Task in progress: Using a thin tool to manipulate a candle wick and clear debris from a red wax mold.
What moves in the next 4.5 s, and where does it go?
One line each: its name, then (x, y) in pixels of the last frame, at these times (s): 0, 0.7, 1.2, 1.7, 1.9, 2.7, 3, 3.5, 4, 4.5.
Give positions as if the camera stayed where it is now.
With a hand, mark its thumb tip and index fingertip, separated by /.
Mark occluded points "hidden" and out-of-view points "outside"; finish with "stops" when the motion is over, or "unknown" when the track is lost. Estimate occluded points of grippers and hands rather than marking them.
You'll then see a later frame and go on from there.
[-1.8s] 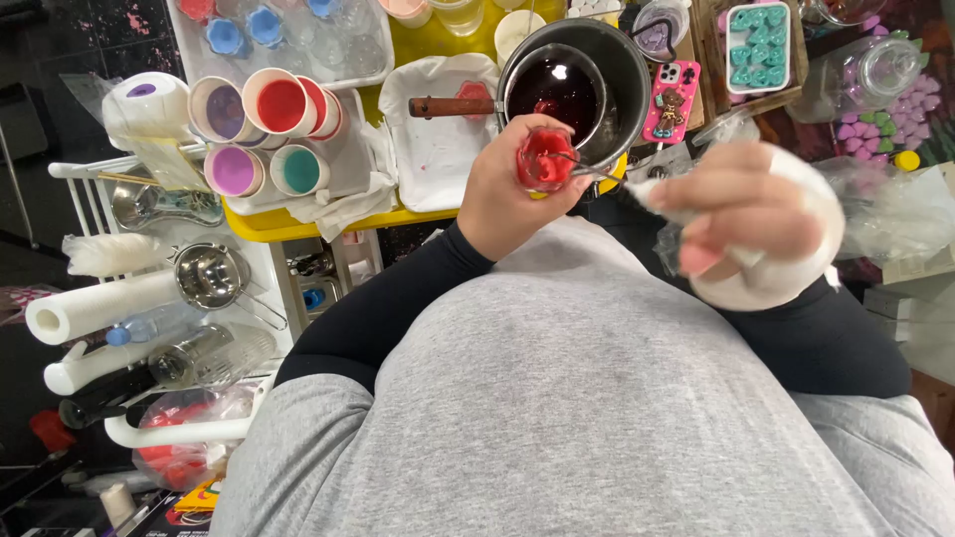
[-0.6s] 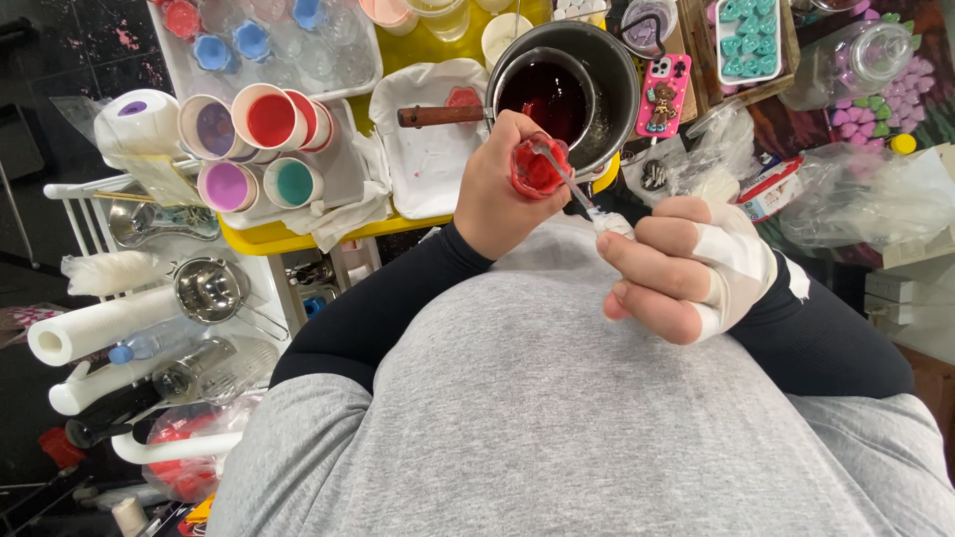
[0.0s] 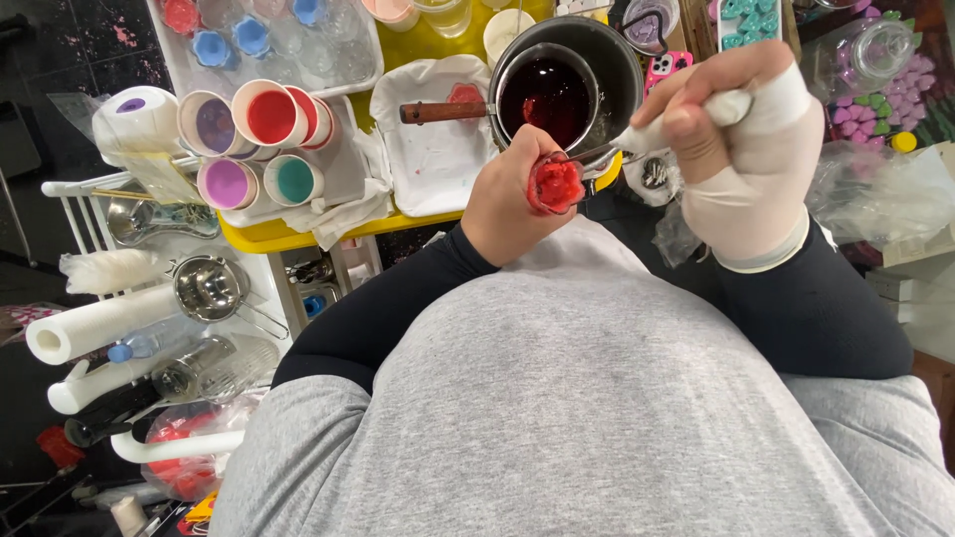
left hand: (579, 200)/(556, 159) (561, 154)/(529, 116) (536, 76)/(546, 60) (534, 64)/(536, 56) (523, 72)/(520, 63) (513, 135)/(539, 104) (507, 140)/(519, 109) (496, 140)/(500, 106) (532, 135)/(503, 65) (565, 125)/(531, 95)
right hand: (670, 110)/(695, 109) (736, 70)/(713, 90) (772, 68)/(747, 79) (621, 130)/(638, 133) (615, 155)/(630, 148) (646, 150)/(654, 132) (661, 138)/(676, 125) (704, 104)/(719, 87) (790, 67)/(779, 71) (601, 247)/(638, 234)

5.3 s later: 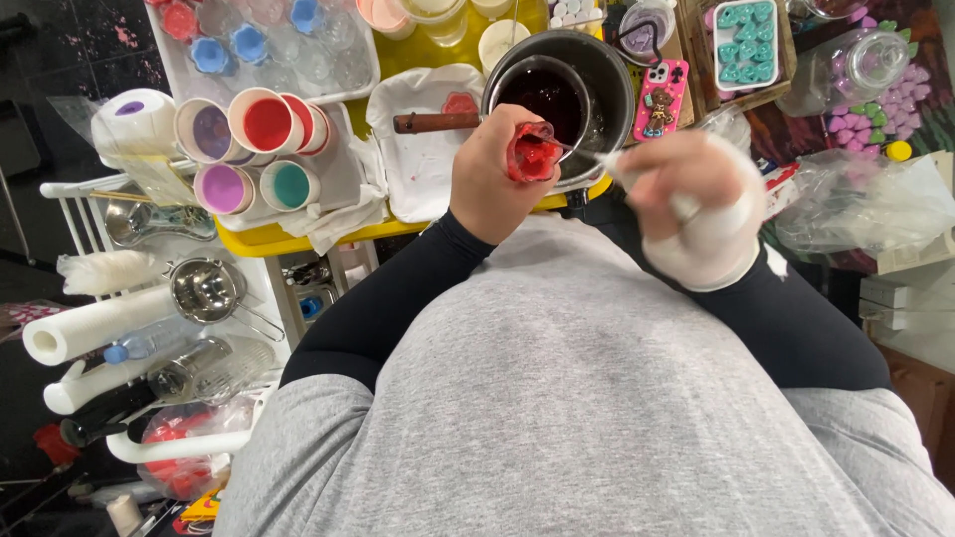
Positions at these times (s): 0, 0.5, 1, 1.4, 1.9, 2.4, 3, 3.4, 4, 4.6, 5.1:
left hand: (554, 164)/(536, 123) (545, 159)/(515, 108) (560, 157)/(516, 117) (555, 163)/(517, 122) (573, 180)/(533, 130) (560, 159)/(531, 123) (552, 175)/(531, 135) (556, 174)/(533, 135) (570, 166)/(527, 135) (562, 183)/(533, 140) (560, 176)/(534, 137)
right hand: (632, 180)/(661, 177) (604, 260)/(644, 242) (598, 264)/(632, 250) (580, 263)/(613, 258) (649, 181)/(679, 172) (589, 276)/(626, 267) (584, 237)/(609, 235) (635, 213)/(658, 213) (584, 283)/(625, 288) (582, 253)/(625, 258) (666, 171)/(683, 150)

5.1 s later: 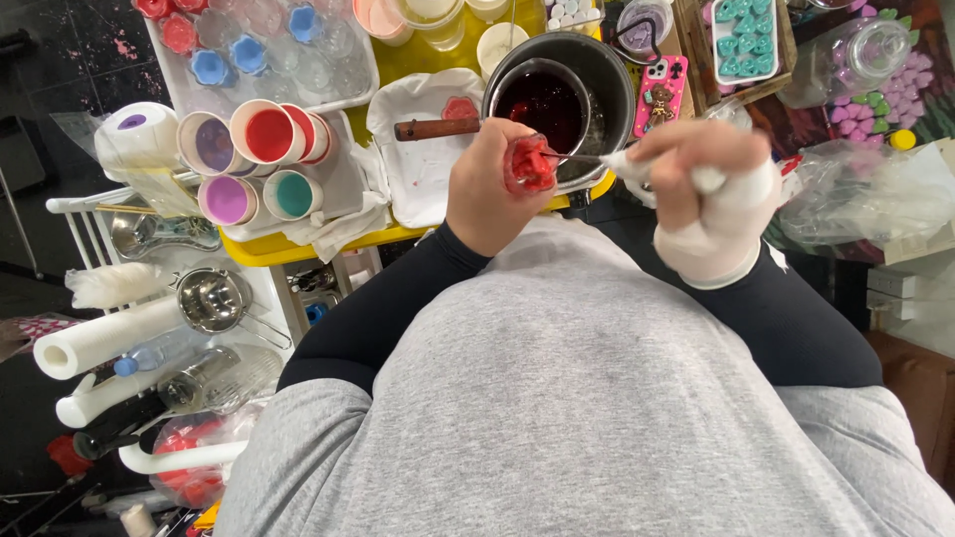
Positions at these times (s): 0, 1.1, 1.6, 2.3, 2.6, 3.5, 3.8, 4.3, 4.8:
left hand: (554, 173)/(526, 135) (519, 85)/(527, 82) (511, 121)/(506, 80) (491, 154)/(449, 113) (500, 172)/(495, 113) (410, 111)/(465, 150) (431, 125)/(457, 135) (421, 126)/(440, 132) (422, 127)/(442, 133)
right hand: (656, 165)/(673, 143) (704, 76)/(692, 86) (620, 170)/(626, 163) (683, 127)/(702, 121) (711, 111)/(728, 100) (725, 95)/(718, 94) (694, 104)/(713, 101) (648, 193)/(667, 191) (694, 163)/(720, 167)

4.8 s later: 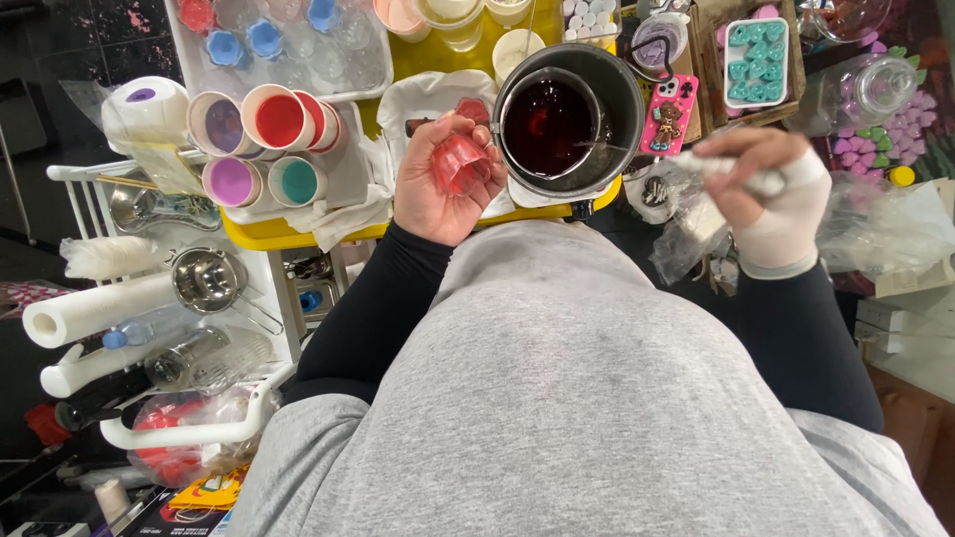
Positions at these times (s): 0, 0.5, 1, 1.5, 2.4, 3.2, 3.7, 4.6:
left hand: (444, 121)/(463, 128) (440, 113)/(470, 107) (477, 69)/(528, 82) (489, 57)/(546, 87) (496, 44)/(538, 79) (522, 55)/(566, 96) (527, 55)/(564, 101) (537, 58)/(564, 92)
right hand: (711, 175)/(737, 181) (744, 102)/(777, 100) (759, 186)/(808, 159) (595, 257)/(627, 244) (603, 240)/(646, 233) (586, 249)/(614, 247) (586, 247)/(592, 244) (582, 225)/(611, 214)

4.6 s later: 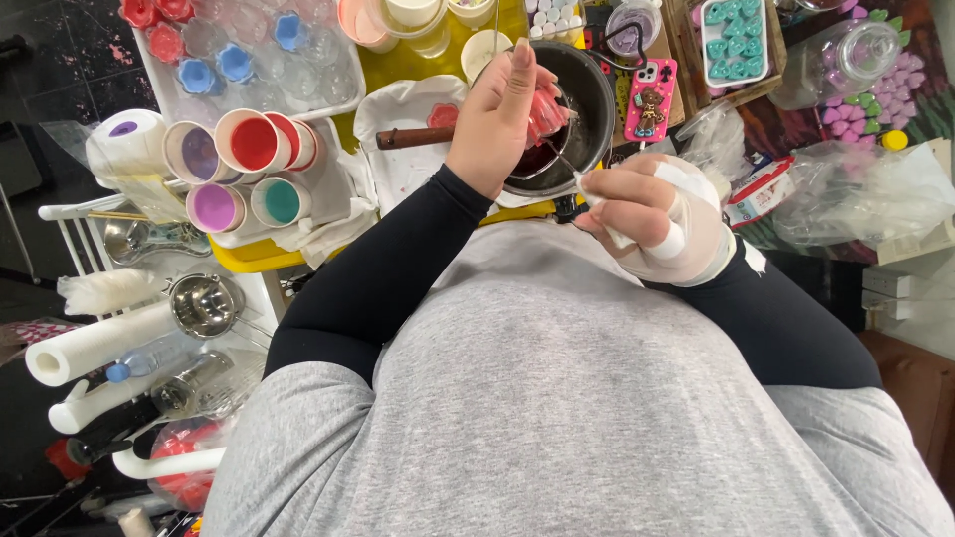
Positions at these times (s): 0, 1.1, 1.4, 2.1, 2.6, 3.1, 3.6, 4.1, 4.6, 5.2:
left hand: (517, 53)/(548, 85) (527, 58)/(565, 64) (528, 59)/(566, 75) (519, 56)/(562, 67) (519, 54)/(554, 74) (500, 54)/(532, 74) (494, 52)/(528, 73) (515, 54)/(554, 82) (520, 52)/(555, 85) (528, 55)/(557, 93)
right hand: (574, 218)/(602, 206) (612, 211)/(644, 205) (567, 234)/(594, 225) (604, 250)/(647, 237) (598, 265)/(632, 248) (590, 207)/(633, 208) (607, 192)/(653, 187) (594, 225)/(632, 217) (590, 245)/(624, 231) (569, 236)/(586, 231)

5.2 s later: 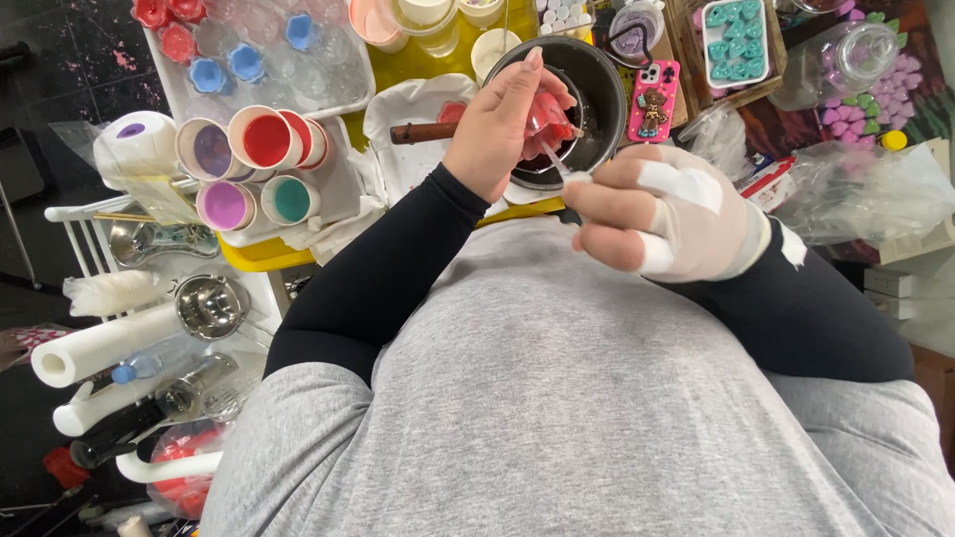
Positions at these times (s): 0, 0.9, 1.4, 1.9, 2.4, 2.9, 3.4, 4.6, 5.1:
left hand: (528, 55)/(557, 94) (514, 58)/(555, 84) (511, 45)/(546, 83) (521, 51)/(566, 70) (523, 51)/(564, 80) (526, 56)/(564, 86) (529, 65)/(562, 90) (525, 59)/(558, 90) (518, 62)/(551, 91)
right hand: (568, 235)/(585, 229) (607, 273)/(647, 256) (597, 241)/(645, 233) (575, 240)/(612, 233) (573, 236)/(608, 231) (571, 239)/(606, 228) (576, 234)/(612, 229) (574, 256)/(596, 243) (574, 261)/(597, 250)

